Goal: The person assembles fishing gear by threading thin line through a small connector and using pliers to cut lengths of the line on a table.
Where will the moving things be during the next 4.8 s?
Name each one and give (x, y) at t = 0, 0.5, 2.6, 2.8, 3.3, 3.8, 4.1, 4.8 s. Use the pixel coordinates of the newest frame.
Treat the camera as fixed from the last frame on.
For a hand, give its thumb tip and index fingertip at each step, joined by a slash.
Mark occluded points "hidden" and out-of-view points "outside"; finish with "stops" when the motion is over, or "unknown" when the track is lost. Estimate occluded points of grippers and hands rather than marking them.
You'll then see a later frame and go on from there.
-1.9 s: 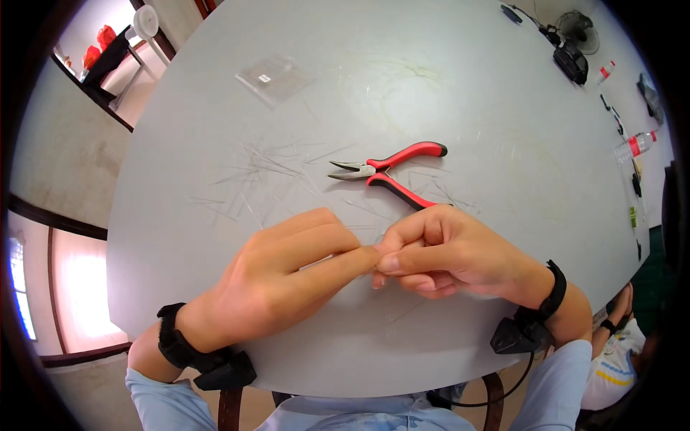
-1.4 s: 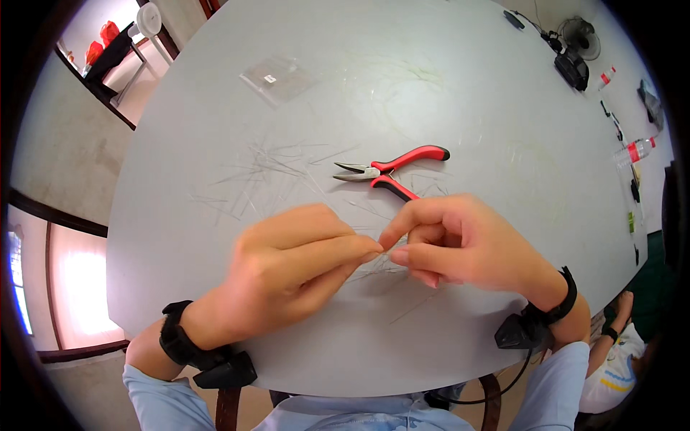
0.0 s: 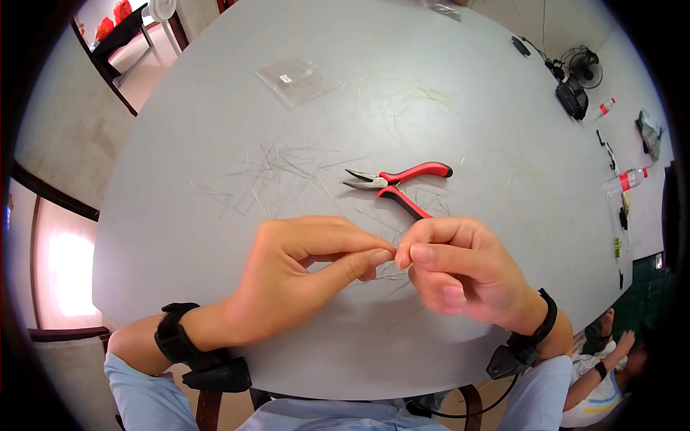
left hand: (373, 259)/(383, 258) (368, 258)/(377, 253) (374, 260)/(382, 262) (374, 257)/(381, 260) (380, 250)/(385, 255) (388, 255)/(386, 265) stops
right hand: (424, 239)/(403, 266) (394, 274)/(390, 276) (403, 253)/(401, 250) (403, 257)/(400, 253) (417, 240)/(412, 240) (420, 242)/(419, 243) stops

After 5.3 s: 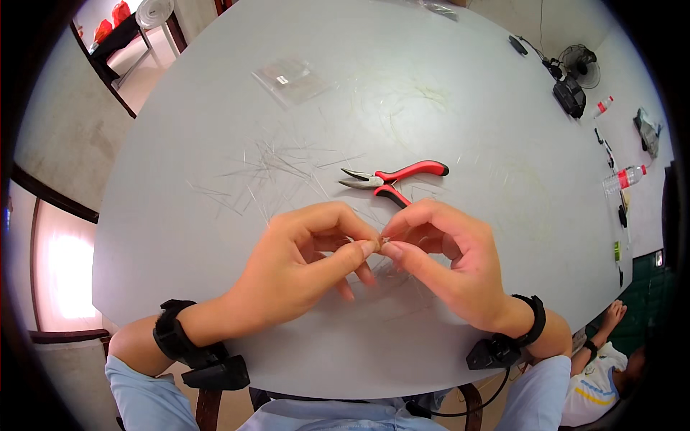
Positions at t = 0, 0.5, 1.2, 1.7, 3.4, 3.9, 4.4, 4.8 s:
thin fishing line with small connector: (381, 245) (384, 243) (383, 235) (381, 234) (402, 270) (395, 261) (398, 270) (396, 267)
left hand: (369, 247)/(370, 250) (373, 248)/(380, 247) (377, 238)/(389, 234) (372, 225)/(380, 229) (379, 276)/(384, 284) (383, 271)/(385, 279) (388, 281)/(388, 281) (376, 270)/(373, 283)
right hand: (395, 250)/(391, 239) (400, 249)/(393, 238) (392, 245)/(380, 239) (397, 241)/(380, 233) (413, 264)/(429, 271) (401, 260)/(403, 278) (404, 268)/(423, 277) (406, 267)/(426, 268)

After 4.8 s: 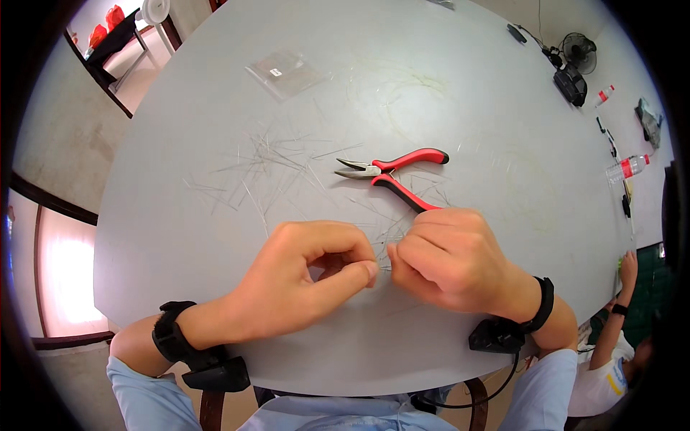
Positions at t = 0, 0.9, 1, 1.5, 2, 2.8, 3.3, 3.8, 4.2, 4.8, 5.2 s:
red and black bent-nose pliers: (389, 173) (392, 173) (395, 167) (400, 184) (404, 200) (402, 183) (406, 170) (399, 154) (357, 181) (364, 187) (364, 187)
thin fishing line with small connector: (384, 265) (341, 198) (334, 192) (326, 179) (345, 194) (338, 189) (339, 187) (341, 205) (359, 218) (354, 195) (333, 165)
left hand: (362, 268)/(359, 281) (333, 199)/(343, 220) (326, 195)/(336, 215) (316, 180)/(327, 200) (333, 199)/(340, 219) (323, 201)/(334, 220) (324, 196)/(334, 215) (328, 212)/(336, 236) (342, 228)/(346, 248) (341, 197)/(339, 236) (314, 161)/(318, 204)
right hand: (395, 264)/(416, 265) (414, 194)/(426, 188) (416, 190)/(428, 187) (418, 206)/(437, 203) (408, 219)/(427, 215) (414, 190)/(427, 205) (414, 176)/(431, 202) (410, 156)/(421, 184) (367, 204)/(370, 189) (391, 186)/(389, 152) (421, 125)/(412, 139)

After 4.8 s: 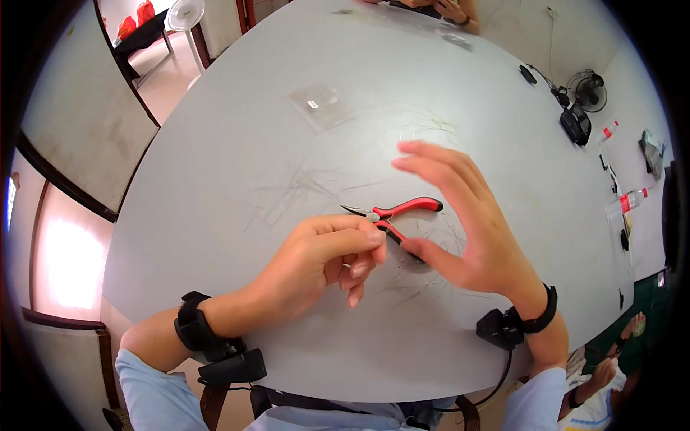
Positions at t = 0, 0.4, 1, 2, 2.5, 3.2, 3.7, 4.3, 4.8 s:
thin fishing line with small connector: (385, 230) (364, 201) (364, 202) (365, 227) (364, 226) (367, 231) (368, 231) (416, 259) (441, 199)
left hand: (374, 230)/(370, 261) (354, 198)/(353, 234) (355, 200)/(360, 228) (361, 226)/(369, 240) (359, 225)/(367, 238) (363, 231)/(371, 244) (363, 231)/(371, 244) (401, 274)/(418, 224) (400, 271)/(411, 265)
right hand: (413, 223)/(415, 197) (439, 171)/(430, 182) (474, 114)/(480, 115) (519, 189)/(520, 187) (533, 180)/(528, 180) (539, 181)/(536, 180) (552, 175)/(549, 174) (440, 248)/(438, 247) (457, 186)/(449, 199)

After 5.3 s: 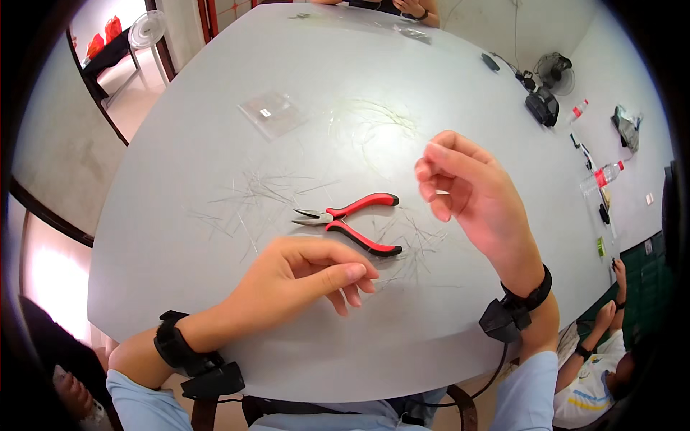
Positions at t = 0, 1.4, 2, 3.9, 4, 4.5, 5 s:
thin fishing line with small connector: (424, 157) (406, 190) (373, 247) (395, 223) (399, 213) (369, 254) (356, 251)
left hand: (358, 270)/(372, 278) (324, 238)/(337, 227) (322, 269)/(356, 253) (330, 247)/(334, 223) (321, 231)/(324, 210) (350, 249)/(361, 242) (329, 229)/(342, 226)
right hand: (440, 146)/(430, 159) (475, 147)/(479, 159) (385, 246)/(389, 251) (405, 219)/(399, 222) (409, 214)/(403, 217) (376, 259)/(376, 260) (373, 272)/(377, 270)

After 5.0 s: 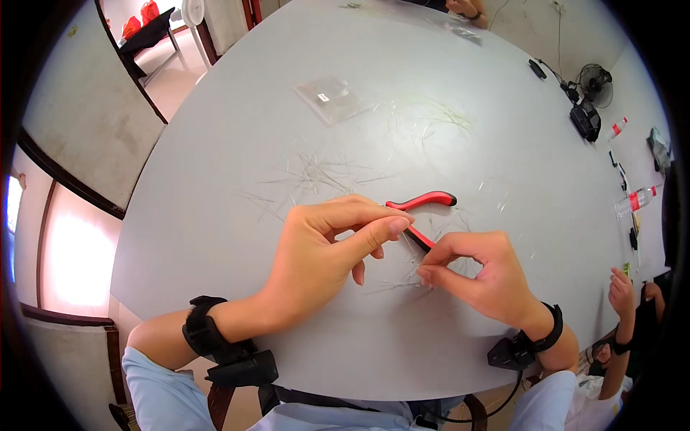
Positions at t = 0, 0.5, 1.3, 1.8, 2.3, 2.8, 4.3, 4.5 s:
thin fishing line with small connector: (415, 248) (413, 240) (423, 247) (404, 236) (405, 224) (404, 223) (404, 235) (404, 235)
left hand: (394, 223)/(404, 221) (389, 212)/(402, 209) (405, 240)/(422, 234) (409, 255)/(419, 246) (398, 237)/(411, 232) (399, 235)/(414, 231) (386, 203)/(407, 205) (386, 203)/(407, 205)
right hand: (428, 271)/(432, 270) (430, 266)/(432, 264) (433, 254)/(419, 236) (409, 229)/(404, 222) (419, 216)/(414, 218) (420, 219)/(411, 218) (416, 257)/(410, 262) (415, 257)/(414, 262)

